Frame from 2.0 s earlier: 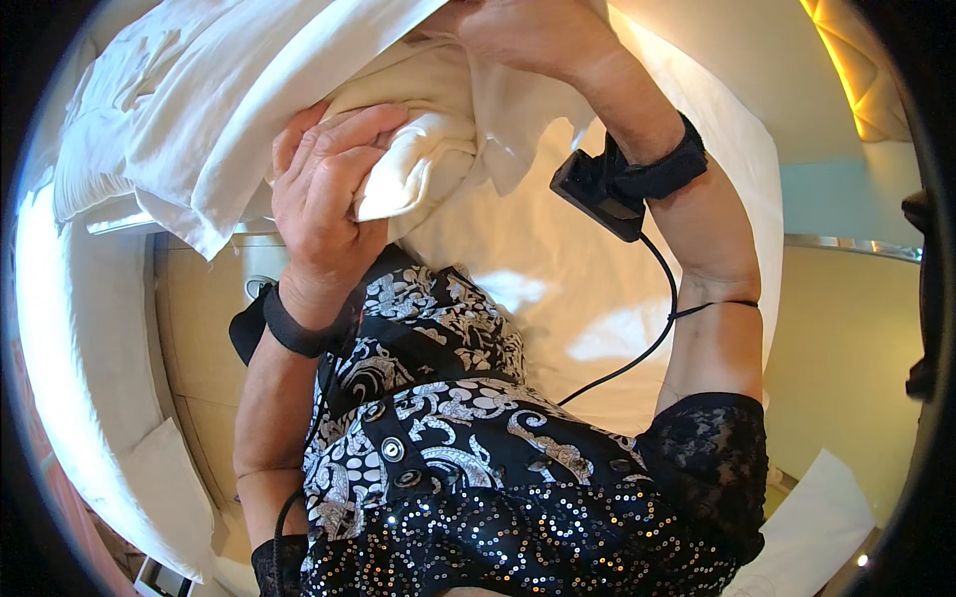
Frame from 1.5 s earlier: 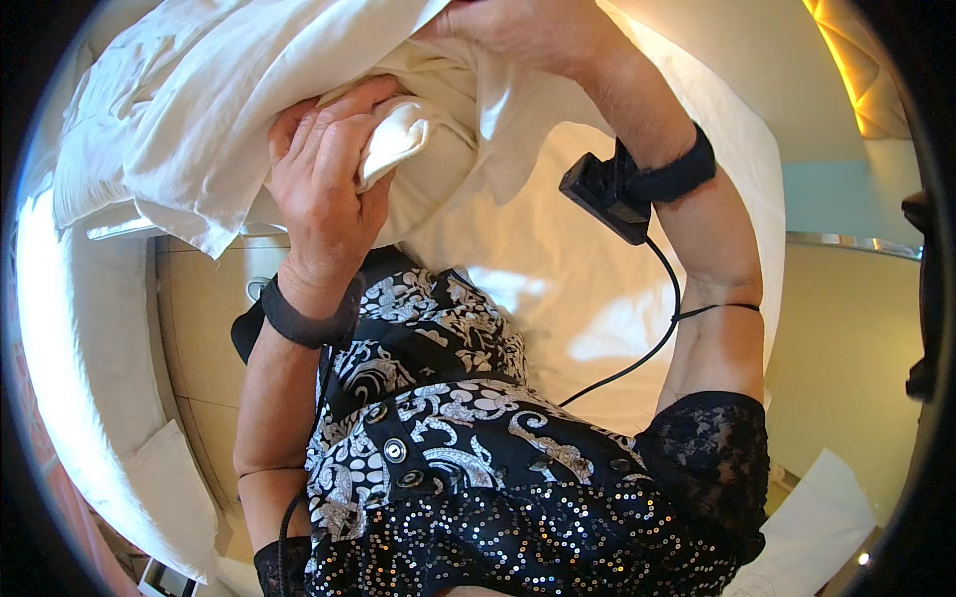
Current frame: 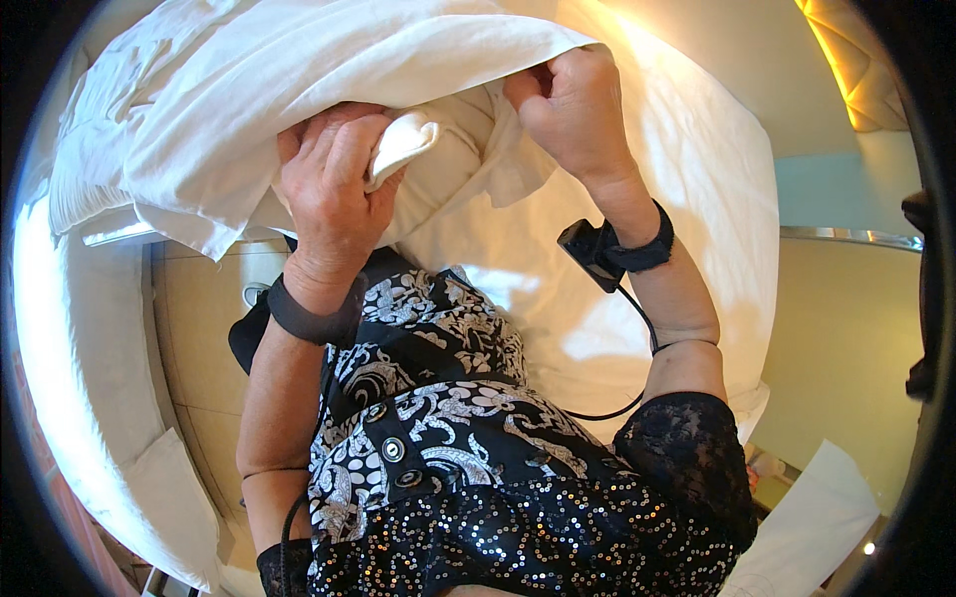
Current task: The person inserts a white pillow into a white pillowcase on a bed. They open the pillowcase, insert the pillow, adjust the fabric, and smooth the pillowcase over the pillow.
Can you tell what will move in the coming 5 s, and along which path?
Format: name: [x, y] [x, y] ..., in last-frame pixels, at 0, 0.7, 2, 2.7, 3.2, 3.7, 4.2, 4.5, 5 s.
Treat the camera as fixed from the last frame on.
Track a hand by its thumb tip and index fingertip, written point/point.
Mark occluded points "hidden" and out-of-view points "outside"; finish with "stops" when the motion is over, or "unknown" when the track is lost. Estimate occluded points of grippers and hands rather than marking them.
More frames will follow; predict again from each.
white pillowcase: [306, 67] [317, 60] [428, 44] [383, 76] [382, 80] [348, 50] [358, 60] [365, 60] [412, 31]
white pillow: [426, 149] [426, 149] hidden hidden hidden [429, 159] [434, 163] [442, 163] [465, 145]
left hand: [407, 140]/[389, 121] [390, 139]/[405, 93] [354, 157]/[352, 126] [352, 178]/[355, 147] [384, 131]/[398, 95] [440, 108]/[447, 86] [427, 128]/[443, 107] [408, 137]/[444, 105] [469, 181]/[488, 147]
right hand: [509, 72]/[507, 59] [526, 66]/[498, 42] [467, 436]/[441, 432] [541, 252]/[527, 151] [415, 281]/[400, 246] [504, 51]/outside [489, 118]/[529, 125] [531, 122]/[563, 137] [598, 65]/[574, 61]

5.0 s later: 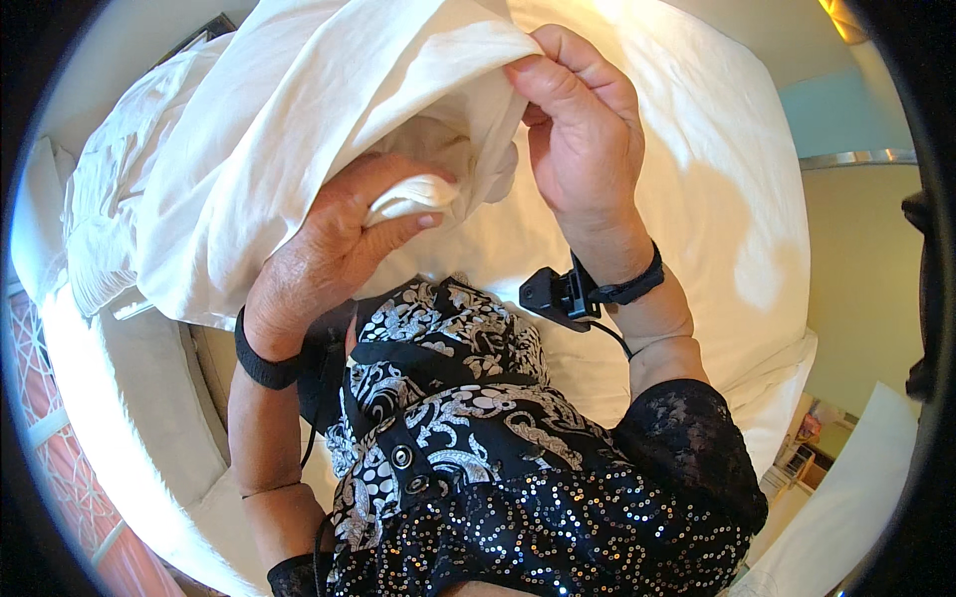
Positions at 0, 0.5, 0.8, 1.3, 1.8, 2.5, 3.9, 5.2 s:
white pillowcase: [314, 97] [367, 68] [377, 76] [342, 111] [386, 93] [339, 99] [343, 97] [339, 105]
white pillow: [418, 187] hidden hidden hidden hidden hidden [383, 255] [414, 226]
left hand: [430, 223]/[444, 181] [424, 188]/[418, 145] [340, 220]/[336, 188] [331, 220]/[333, 194] [302, 223]/[311, 199] [277, 199]/[312, 165] [256, 224]/[302, 196] [356, 236]/[348, 200]
right hand: [522, 62]/[493, 67] [329, 250]/[334, 216] [306, 307]/[291, 265] [505, 157]/[500, 152] [583, 148]/[567, 132] [442, 163]/[440, 93] [436, 179]/[419, 161] [419, 124]/[419, 135]

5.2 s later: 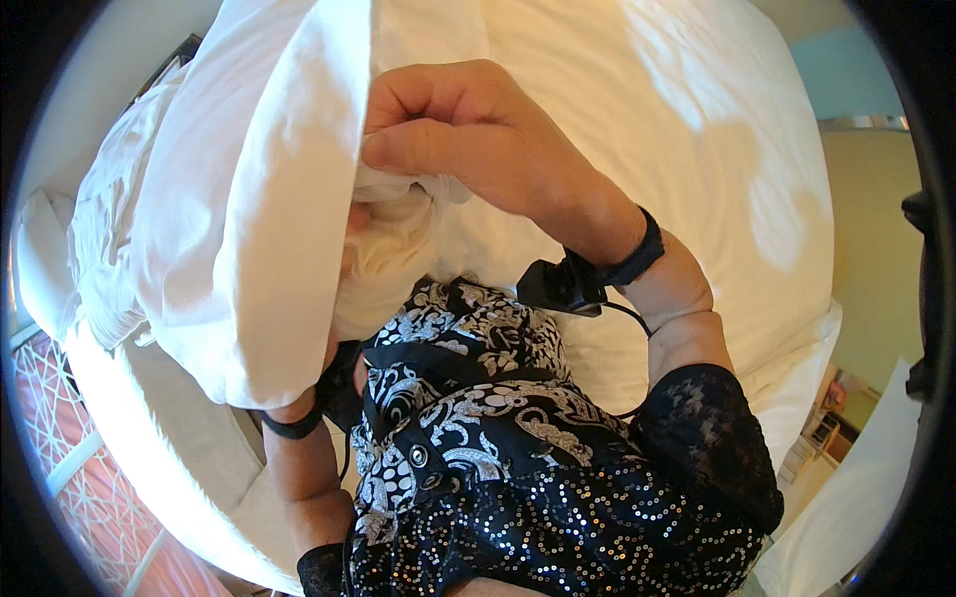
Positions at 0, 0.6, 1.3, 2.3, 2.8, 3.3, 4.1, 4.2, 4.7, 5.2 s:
white pillowcase: [276, 149] [296, 145] [327, 152] [345, 146] [367, 161] [350, 173] [308, 184] [317, 178] [374, 171] [350, 164]
left hand: [329, 276]/[316, 238] [307, 220]/[296, 189] [352, 290]/[346, 270] [344, 309]/[340, 296] [349, 322]/[345, 308] [280, 344]/[264, 324] [217, 322]/[239, 305] [230, 317]/[247, 299] [290, 346]/[299, 338] [231, 359]/[249, 361]
right hand: [360, 156]/[364, 167] [367, 314]/[356, 292] [463, 292]/[462, 296] [463, 259]/[461, 272] [486, 237]/[482, 254] [513, 306]/[546, 310] [528, 265]/[510, 262] [523, 271]/[506, 271] [562, 255]/[559, 256] [570, 252]/[564, 253]

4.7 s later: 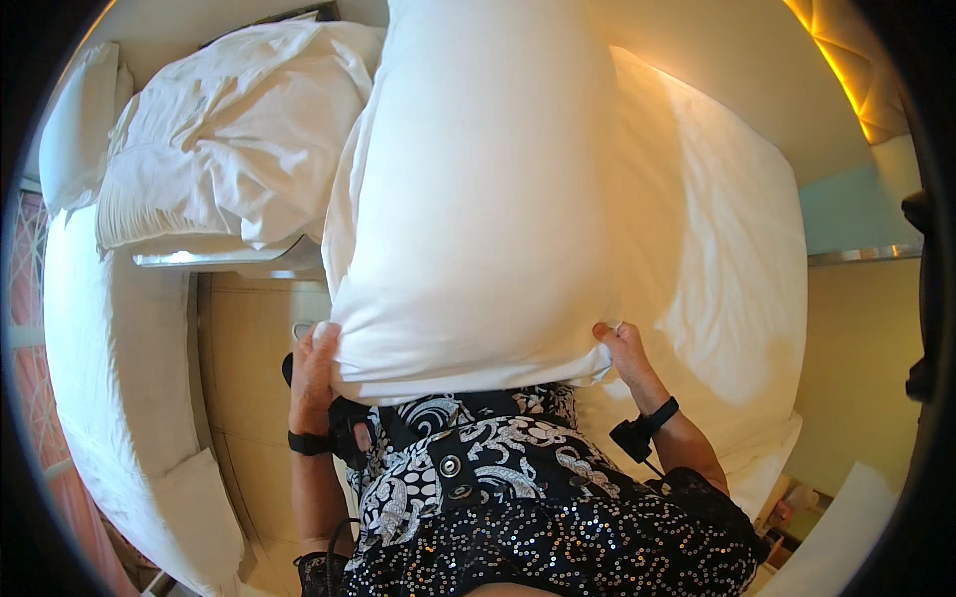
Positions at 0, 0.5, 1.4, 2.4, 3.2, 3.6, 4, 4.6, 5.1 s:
white pillowcase: [478, 201] [479, 185] [632, 219] [570, 175] [519, 253] [556, 251] [555, 255] [564, 256] [564, 254]
left hand: [331, 324]/[340, 322] [268, 309]/[282, 320] [649, 490]/[649, 478] [433, 125]/[405, 116] [336, 330]/[344, 334] [439, 280]/[425, 209] [433, 281]/[406, 221] [374, 294]/[345, 253] [360, 287]/[334, 253]
right hand: [596, 325]/[591, 326] [609, 321]/[602, 322] [824, 221]/[827, 236] [587, 217]/[601, 171] [545, 240]/[549, 182] [571, 249]/[569, 201] [659, 248]/[670, 221] [697, 237]/[714, 222] [703, 228]/[711, 227]

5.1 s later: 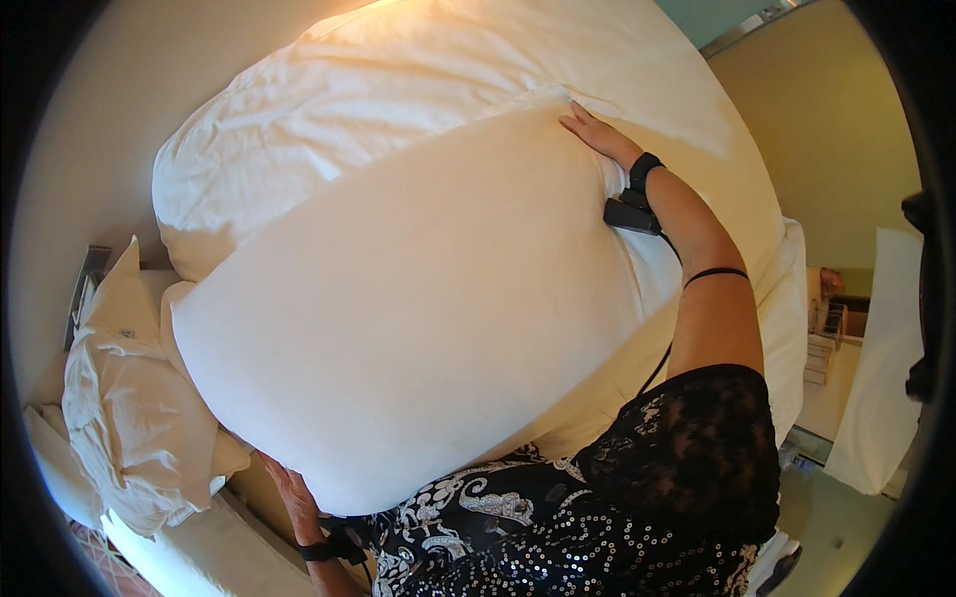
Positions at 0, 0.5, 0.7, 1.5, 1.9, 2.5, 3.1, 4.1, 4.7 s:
white pillowcase: [411, 298] [423, 306] [424, 309] [414, 311] [419, 310] [405, 292] [408, 307] [284, 357] [363, 184]
left hand: [289, 461]/[257, 440] [304, 489]/[314, 465] [325, 487]/[315, 465] [273, 461]/[283, 449] [303, 492]/[307, 467] [332, 476]/[324, 459] [311, 500]/[288, 477] [138, 479]/[119, 464] [156, 410]/[148, 394]
right hand: [560, 117]/[573, 101] [655, 205]/[663, 198] [675, 230]/[669, 243] [675, 252]/[677, 265] [682, 261]/[665, 264] [683, 250]/[665, 259] [671, 312]/[658, 322] [774, 155]/[745, 124] [551, 55]/[549, 38]

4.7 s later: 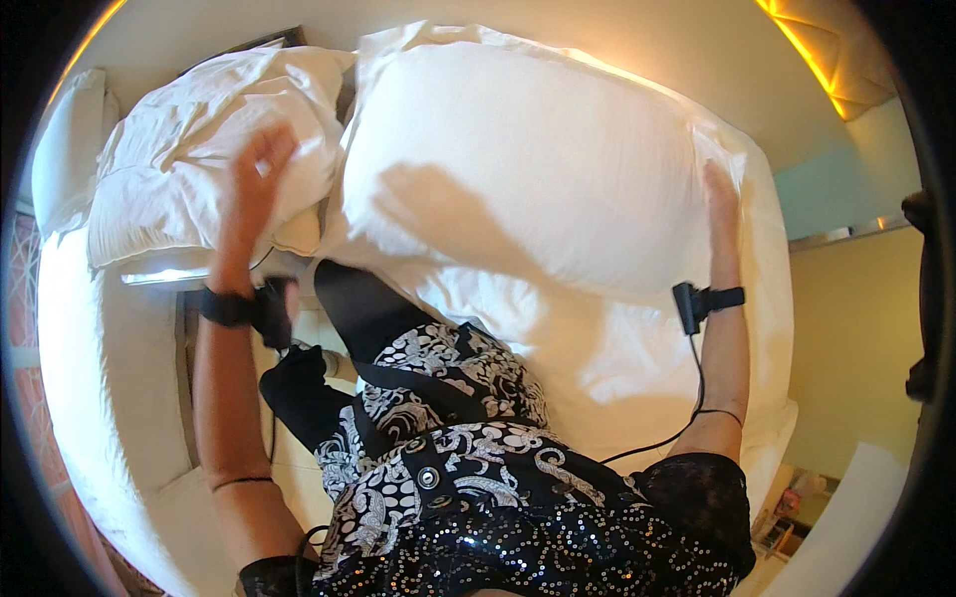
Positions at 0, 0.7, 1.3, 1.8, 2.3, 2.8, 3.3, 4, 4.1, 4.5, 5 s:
white pillowcase: [530, 164] [506, 149] [499, 235] [486, 229] [498, 227] [536, 229] [526, 222] [519, 231] [519, 231] [501, 226] [511, 226]
left hand: [280, 148]/[278, 137] [334, 214]/[343, 212] [351, 369]/[356, 357] [364, 351]/[368, 331] [367, 346]/[372, 336] [296, 330]/[302, 329] [284, 324]/[288, 321] [278, 337]/[291, 345] [271, 335]/[287, 346] [261, 353]/[267, 366] [301, 365]/[296, 367]
right hand: [694, 164]/[696, 156] [616, 165]/[629, 146] [534, 231]/[532, 180] [365, 257]/[344, 220] [492, 127]/[495, 109] [600, 257]/[619, 221] [696, 225]/[703, 228] [720, 209]/[708, 225] [719, 188]/[709, 215] [722, 176]/[725, 187] [700, 200]/[700, 218]

